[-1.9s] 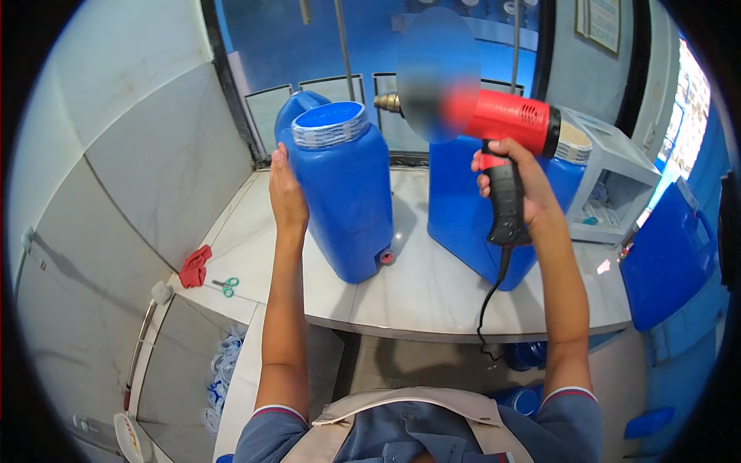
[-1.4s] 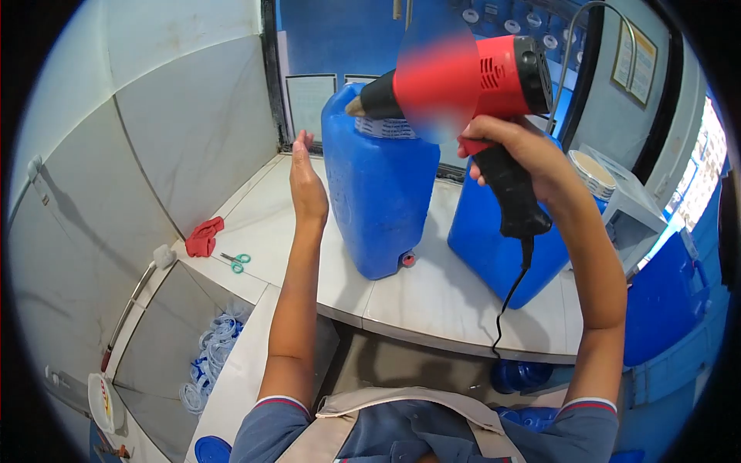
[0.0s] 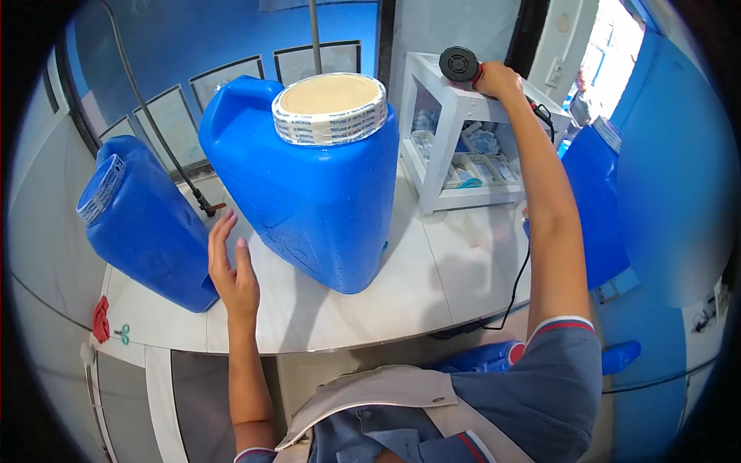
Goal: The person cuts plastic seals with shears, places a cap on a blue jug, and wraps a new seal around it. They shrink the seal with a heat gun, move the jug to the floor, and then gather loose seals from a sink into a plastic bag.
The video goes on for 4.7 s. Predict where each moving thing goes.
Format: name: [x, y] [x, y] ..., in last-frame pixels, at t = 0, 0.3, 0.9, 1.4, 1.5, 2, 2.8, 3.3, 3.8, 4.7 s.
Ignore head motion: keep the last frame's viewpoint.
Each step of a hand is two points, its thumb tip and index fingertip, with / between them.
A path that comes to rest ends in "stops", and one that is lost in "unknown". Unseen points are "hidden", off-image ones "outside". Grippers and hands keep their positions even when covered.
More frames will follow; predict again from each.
blue jug with blue cap: [150, 229] [150, 229] [150, 229] [150, 229] [150, 229] [150, 229] [150, 229] [150, 229] [150, 229] [185, 220]
blue jug with cream cap: [313, 185] [313, 185] [319, 180] [323, 194] [328, 206] [313, 202] [326, 218] [407, 223] [408, 222] [397, 234]
left hand: [240, 238]/[238, 217] [239, 237]/[237, 219] [235, 178]/[252, 174] [225, 227]/[242, 219] [224, 256]/[240, 247] [225, 281]/[240, 270] [238, 231]/[254, 227] [319, 317]/[320, 293] [303, 334]/[314, 309] [150, 219]/[162, 214]
right hand: [479, 86]/[485, 77] [473, 80]/[487, 59] [393, 231]/[389, 222] [405, 233]/[393, 221] [442, 238]/[423, 223] [418, 266]/[405, 245] [355, 291]/[388, 275] [459, 230]/[447, 214] [485, 253]/[476, 240] [485, 314]/[475, 283]

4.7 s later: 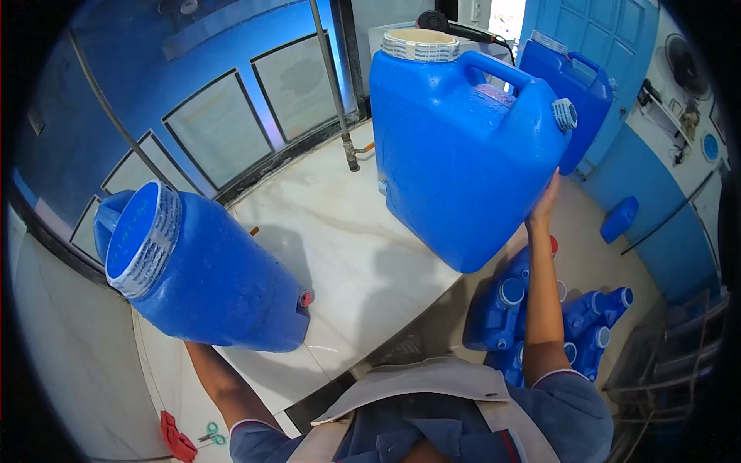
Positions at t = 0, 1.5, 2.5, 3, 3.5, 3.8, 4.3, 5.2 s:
blue jug with blue cap: [211, 275] [300, 222] [333, 225] [352, 227] [418, 218] stops
blue jug with cream cap: [463, 156] [477, 174] stops
left hand: [178, 289]/[187, 278] [260, 312]/[267, 297] [351, 344]/[349, 325] [402, 343]/[381, 315] [574, 362]/[581, 342] [632, 420]/[635, 415] [649, 405]/[648, 402] [695, 318]/[693, 316]
right hand: [560, 169]/[540, 157] [550, 205]/[563, 181] [492, 273]/[493, 203] [497, 271]/[534, 225] [580, 402]/[580, 393] [609, 458]/[608, 454] [626, 457]/[624, 456] [696, 331]/[693, 329]

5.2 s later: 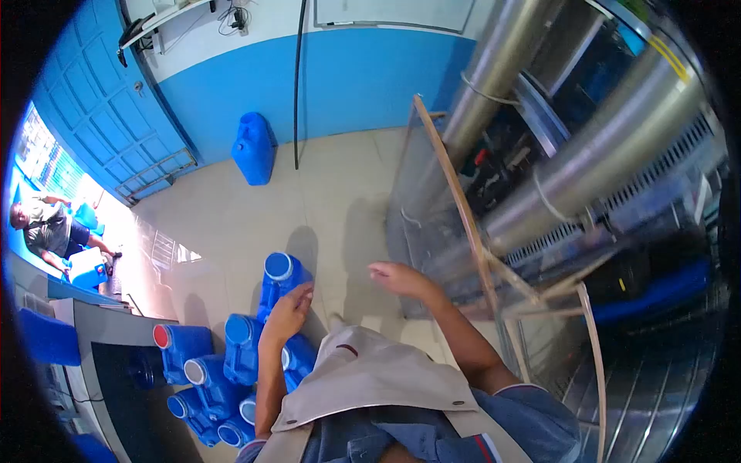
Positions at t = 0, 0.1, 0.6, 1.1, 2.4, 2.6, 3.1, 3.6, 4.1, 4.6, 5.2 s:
white plastic bag with red print: hidden hidden [460, 121] [460, 121] [467, 102] [468, 94] [409, 88] [327, 127] [297, 218] [372, 456] outside
left hand: [312, 297]/[312, 287] [297, 263]/[298, 257] [330, 93]/[334, 93] [329, 69]/[329, 71] [414, 73]/[414, 75] [412, 65]/[413, 68] [399, 45]/[403, 49] [362, 129]/[367, 138] [390, 255]/[397, 271] outside/[460, 460] unknown
right hand: [374, 275]/[372, 269] [354, 243]/[352, 240] [346, 115]/[346, 118] [360, 65]/[357, 69] [460, 104]/[461, 106] [459, 94]/[459, 97] [405, 87]/[407, 90] [309, 122]/[309, 125] [273, 238]/[269, 240] outside unknown

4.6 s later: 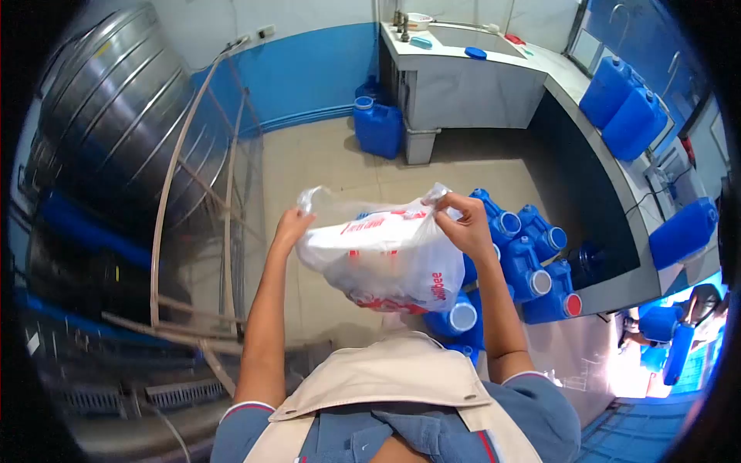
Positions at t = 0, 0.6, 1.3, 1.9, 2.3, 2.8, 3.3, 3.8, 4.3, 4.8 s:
white plastic bag with red print: [384, 255] [409, 80] [406, 60] [404, 56] outside outside [526, 6] [538, 14] [537, 18] [535, 19]
round blue lid: [476, 52] [476, 52] [474, 49] [421, 38] stops
left hand: [315, 215]/[303, 214] [375, 55]/[377, 60] [377, 32]/[378, 36] [383, 12]/[377, 18] outside outside unknown
right hand: [440, 213]/[441, 212] [463, 68]/[463, 67] [472, 51]/[478, 44] [425, 38]/[423, 34] [471, 14]/[463, 15] [530, 2]/[530, 2] unknown

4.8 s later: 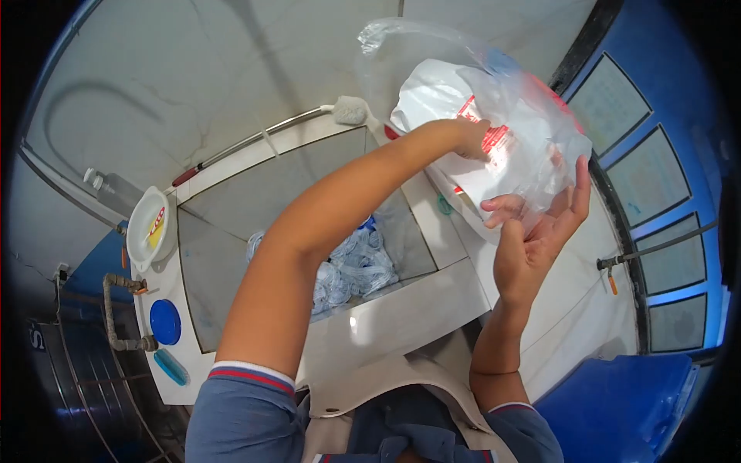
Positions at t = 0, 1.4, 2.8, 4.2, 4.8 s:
white plastic bag with red print: [486, 139] [418, 143] [496, 168] [544, 143] [510, 122]
bunch of blue-white plastic seals: [322, 289] [288, 275] [270, 208] [560, 119] [510, 109]
left hand: [486, 165]/[487, 125] [323, 291]/[316, 272] [297, 183]/[313, 149] [519, 149]/[530, 130] [510, 139]/[509, 136]
right hand: [519, 219]/[587, 160] [459, 180]/[518, 148] [524, 240]/[580, 177] [616, 183]/[665, 157] [590, 182]/[646, 136]

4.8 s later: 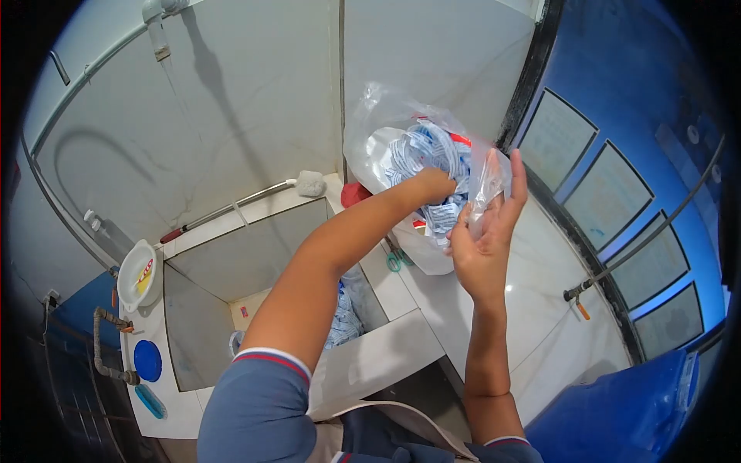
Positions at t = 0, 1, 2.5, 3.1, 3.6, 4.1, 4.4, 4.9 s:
white plastic bag with red print: [426, 179] [413, 188] [451, 181] [426, 172] [441, 168] [452, 179] [449, 184] [446, 181]
bunch of blue-white plastic seals: [428, 168] [417, 150] [437, 151] [416, 149] [445, 150] [470, 153] [468, 154] [457, 157]
bunch of blue-white plastic seals: [345, 315] [345, 315] [345, 315] [345, 315] [322, 314] [325, 322] stops
left hand: [445, 195]/[446, 192] [436, 197]/[455, 167] [413, 134]/[425, 116] [331, 196]/[342, 185] [311, 272]/[304, 272] [330, 275]/[314, 278] unknown
right hand: [473, 214]/[517, 153] [450, 205]/[485, 152] [413, 158]/[436, 153] [438, 186]/[483, 160] [507, 189]/[506, 189] [518, 212]/[532, 202] [511, 209]/[526, 201] [508, 210]/[522, 195]

